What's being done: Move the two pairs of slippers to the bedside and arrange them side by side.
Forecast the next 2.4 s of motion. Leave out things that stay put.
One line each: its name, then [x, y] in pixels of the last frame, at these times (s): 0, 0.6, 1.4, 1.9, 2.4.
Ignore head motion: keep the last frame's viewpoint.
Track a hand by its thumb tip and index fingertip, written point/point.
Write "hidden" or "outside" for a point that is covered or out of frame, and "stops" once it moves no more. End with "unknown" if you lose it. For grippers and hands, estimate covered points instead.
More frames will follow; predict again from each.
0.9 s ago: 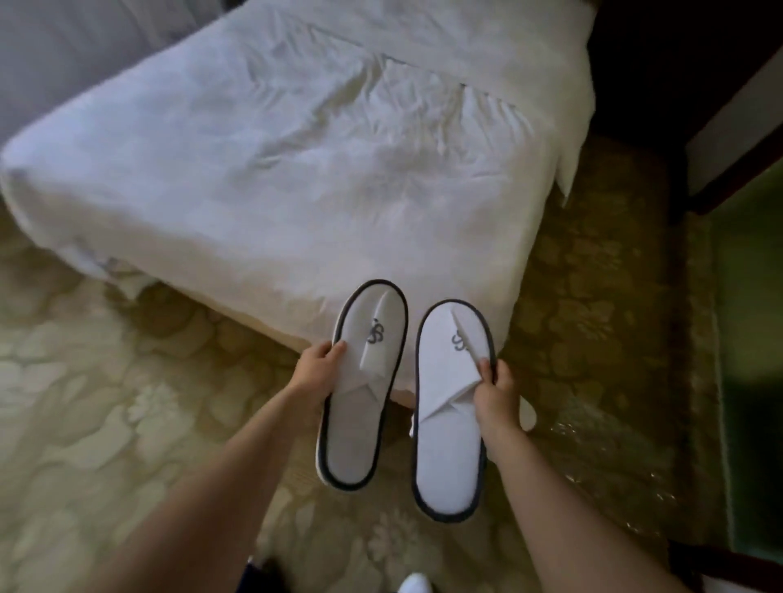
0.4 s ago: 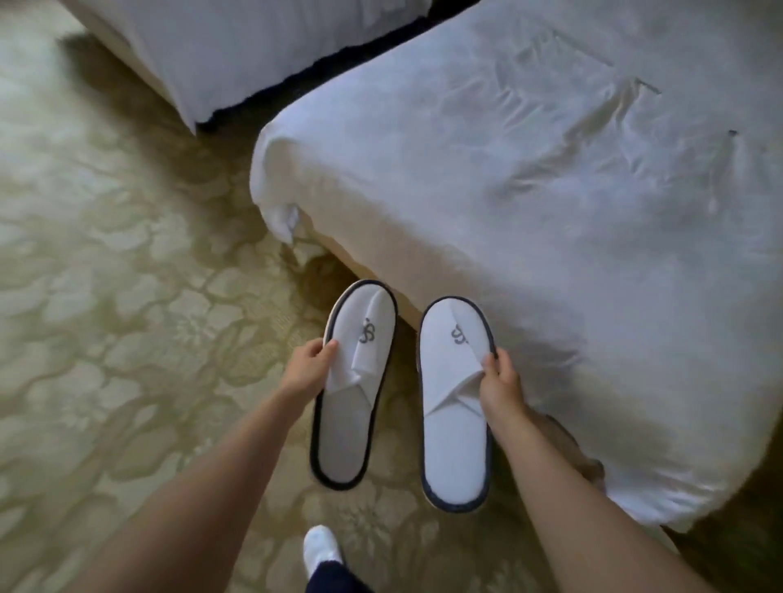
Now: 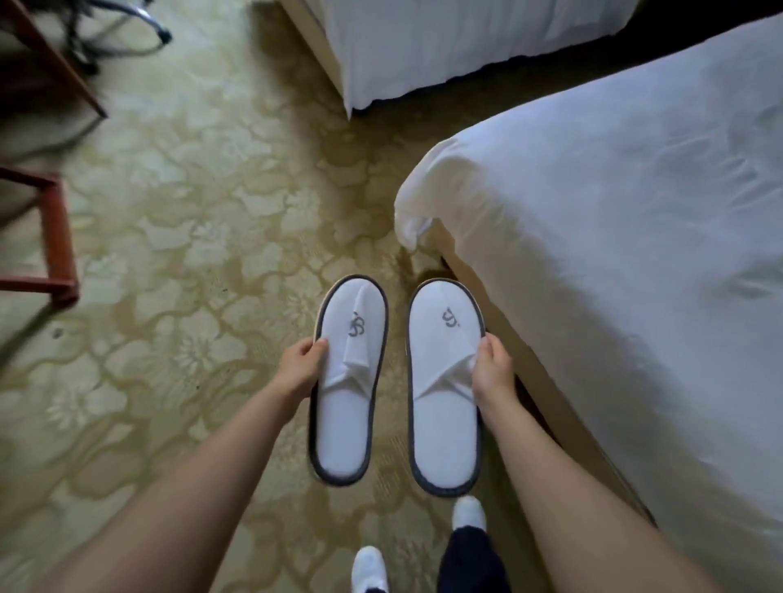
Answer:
white slipper with dark trim: [349, 379] [346, 236] [375, 71] [387, 100] [407, 183]
white slipper with dark trim: [445, 386] [423, 233] [428, 89] [429, 94] [438, 170]
left hand: [325, 337]/[335, 349] [318, 214]/[328, 222] [358, 52]/[362, 59] [374, 87]/[374, 95] [396, 176]/[392, 180]
right hand: [484, 336]/[468, 339] [436, 188]/[430, 196] [443, 52]/[443, 61] [437, 75]/[437, 73] [444, 155]/[446, 153]

